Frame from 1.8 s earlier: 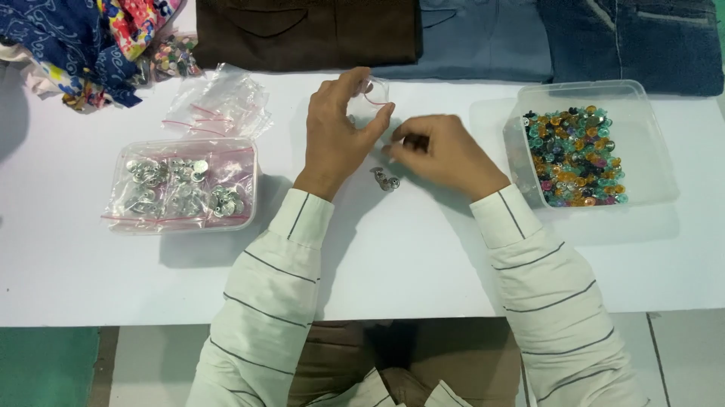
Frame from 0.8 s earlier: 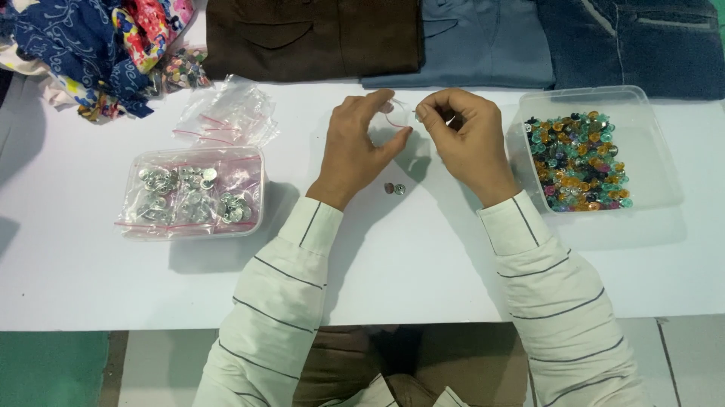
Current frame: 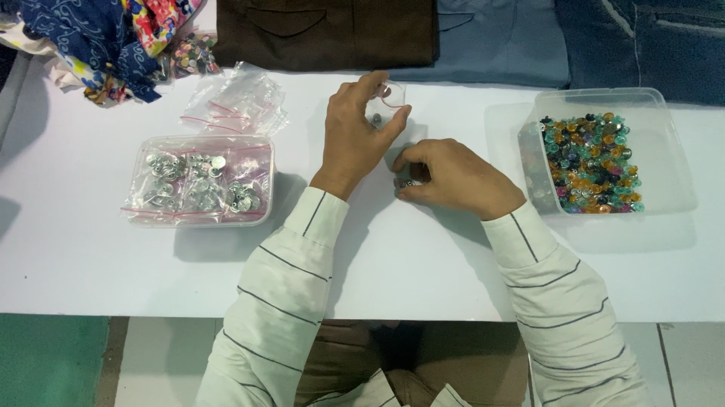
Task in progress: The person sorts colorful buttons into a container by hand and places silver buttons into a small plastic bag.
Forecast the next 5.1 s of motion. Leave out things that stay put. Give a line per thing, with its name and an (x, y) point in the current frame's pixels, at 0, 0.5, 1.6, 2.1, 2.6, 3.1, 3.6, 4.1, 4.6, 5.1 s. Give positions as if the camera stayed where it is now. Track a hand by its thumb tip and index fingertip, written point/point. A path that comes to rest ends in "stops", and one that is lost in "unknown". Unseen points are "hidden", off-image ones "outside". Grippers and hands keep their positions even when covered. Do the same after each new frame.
small clear zip bag with silver buttons: (386, 103) (389, 104) (392, 106) (393, 107) (412, 122) (433, 130) (427, 150) (429, 135) (406, 162) (266, 143)
silver button: (399, 180) (408, 152) hidden hidden hidden hidden hidden hidden hidden hidden
silver button: (408, 183) (408, 183) (413, 172) (415, 155) (426, 102) hidden hidden hidden hidden hidden
left hand: (405, 110)/(389, 79) (409, 112)/(391, 79) (411, 115)/(394, 82) (414, 116)/(396, 82) (435, 133)/(425, 94) (397, 122)/(403, 107) (413, 132)/(416, 123) (387, 131)/(384, 132) (381, 186)/(382, 165) (248, 229)/(226, 200)
right hand: (402, 195)/(397, 178) (414, 156)/(405, 147) (417, 176)/(407, 173) (424, 154)/(413, 145) (434, 107)/(429, 104) (432, 101)/(441, 93) (425, 116)/(424, 100) (429, 135)/(436, 108) (416, 153)/(416, 129) (257, 147)/(241, 118)

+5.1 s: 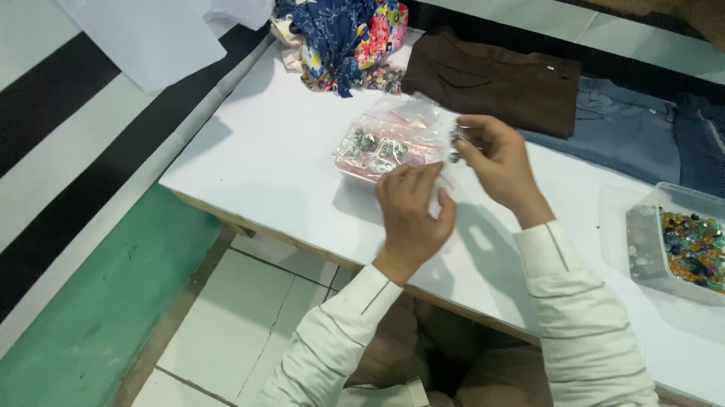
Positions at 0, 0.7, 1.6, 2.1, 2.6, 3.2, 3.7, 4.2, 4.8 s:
small clear zip bag with silver buttons: (457, 145) (420, 158) (430, 159) stops
left hand: (442, 195)/(444, 167) (442, 201)/(426, 175) (532, 228)/(536, 190) (688, 232)/(721, 204) (696, 214)/(721, 203) (699, 211)/(717, 205) (698, 215)/(714, 211) (703, 214)/(716, 211) (699, 208)/(712, 201)
right hand: (458, 144)/(456, 120) (429, 170)/(418, 151) (544, 193)/(536, 184) outside (691, 255)/(675, 235) (709, 250)/(703, 260) (720, 253)/outside outside (668, 251)/(658, 222)

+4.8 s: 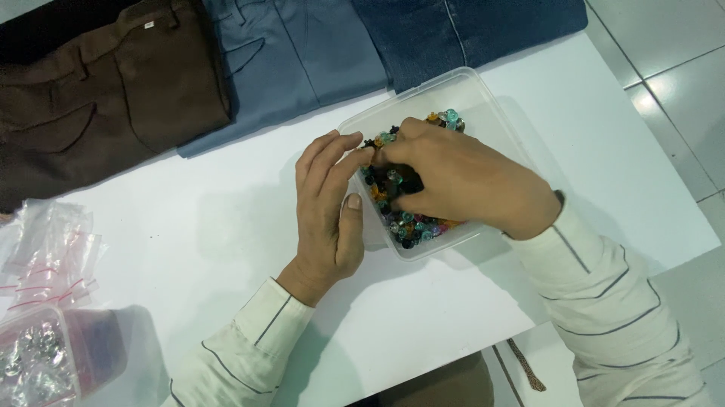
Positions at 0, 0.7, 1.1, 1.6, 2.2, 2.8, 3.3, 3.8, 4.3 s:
silver button: hidden hidden hidden (382, 162) (357, 169) (357, 172) (354, 172) (344, 167) (344, 167)
left hand: (350, 192)/(369, 154) (339, 191)/(366, 157) (340, 190)/(366, 162) (358, 183)/(362, 158) (351, 175)/(359, 163) (348, 176)/(356, 166) (345, 173)/(354, 166) (339, 172)/(337, 153) (342, 173)/(341, 163)
right hand: (403, 203)/(379, 168) (422, 159)/(413, 145) (410, 158)/(400, 146) (395, 169)/(386, 165) (415, 175)/(394, 154) (398, 174)/(381, 167) (395, 174)/(374, 165) (365, 169)/(350, 154) (352, 180)/(335, 168)

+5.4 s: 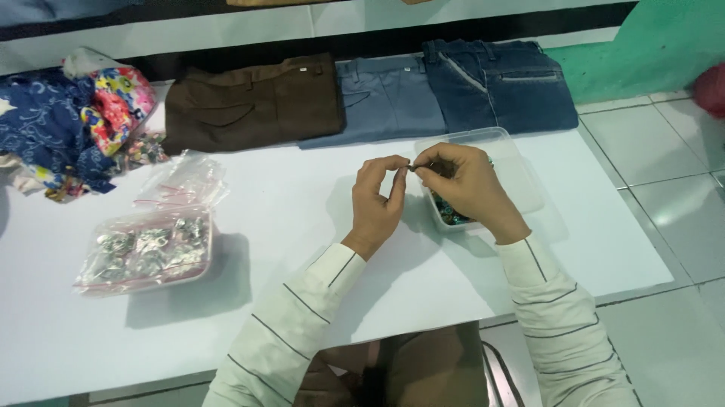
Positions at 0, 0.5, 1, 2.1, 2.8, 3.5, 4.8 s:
silver button: (407, 167) (328, 182) stops
silver button: (412, 168) (342, 184) (339, 185) stops
left hand: (402, 169)/(407, 163) (322, 186)/(328, 180) (319, 189)/(327, 179) (328, 186)/(346, 174) (349, 176)/(371, 165) (417, 157)/(438, 149) (436, 166)/(444, 159)
right hand: (420, 174)/(414, 167) (348, 185)/(341, 179) (347, 185)/(341, 179) (442, 154)/(442, 146) (444, 205)/(439, 182) (447, 177)/(449, 179) (454, 184)/(455, 180)

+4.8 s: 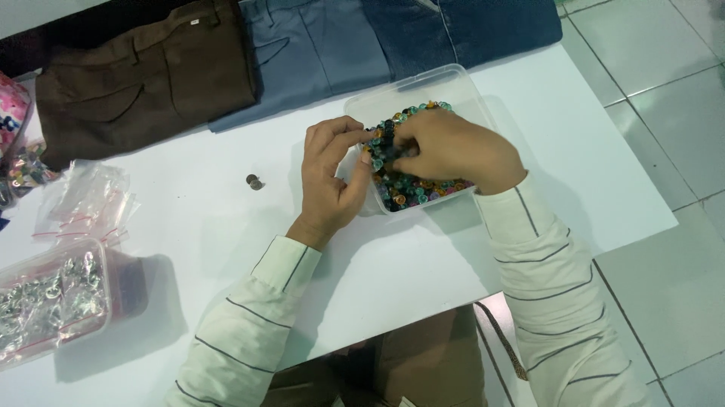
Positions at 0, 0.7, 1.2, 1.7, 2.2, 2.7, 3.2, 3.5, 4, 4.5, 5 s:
silver button: hidden hidden hidden (401, 115) (391, 120) stops
left hand: (363, 151)/(374, 138) (358, 148)/(374, 140) (363, 138)/(376, 129) (394, 129)/(401, 112) (388, 130)/(394, 117) stops
right hand: (400, 162)/(404, 152) (425, 135)/(419, 121) (413, 139)/(408, 137) (418, 122)/(401, 109) (430, 113)/(421, 113) (422, 124)/(420, 134) (425, 137)/(415, 136) (426, 120)/(419, 123) (420, 138)/(413, 136) (409, 123)/(398, 126) (419, 124)/(411, 121)

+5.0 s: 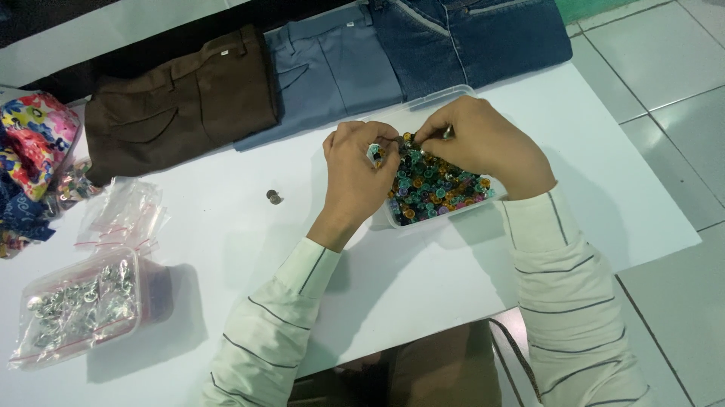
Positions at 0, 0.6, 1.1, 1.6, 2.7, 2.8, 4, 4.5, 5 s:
left hand: (392, 149)/(399, 141) (394, 152)/(400, 143) (394, 153)/(400, 142) (396, 158)/(401, 152) (396, 166)/(403, 164) (396, 166)/(402, 164) (380, 151)/(398, 138) (394, 146)/(404, 133) (384, 138)/(394, 129)
right hand: (426, 143)/(419, 140) (430, 145)/(424, 143) (422, 143)/(412, 142) (438, 163)/(439, 158) (446, 163)/(436, 163) (444, 154)/(436, 159) (425, 144)/(416, 146) (413, 144)/(402, 142) (415, 173)/(407, 172)

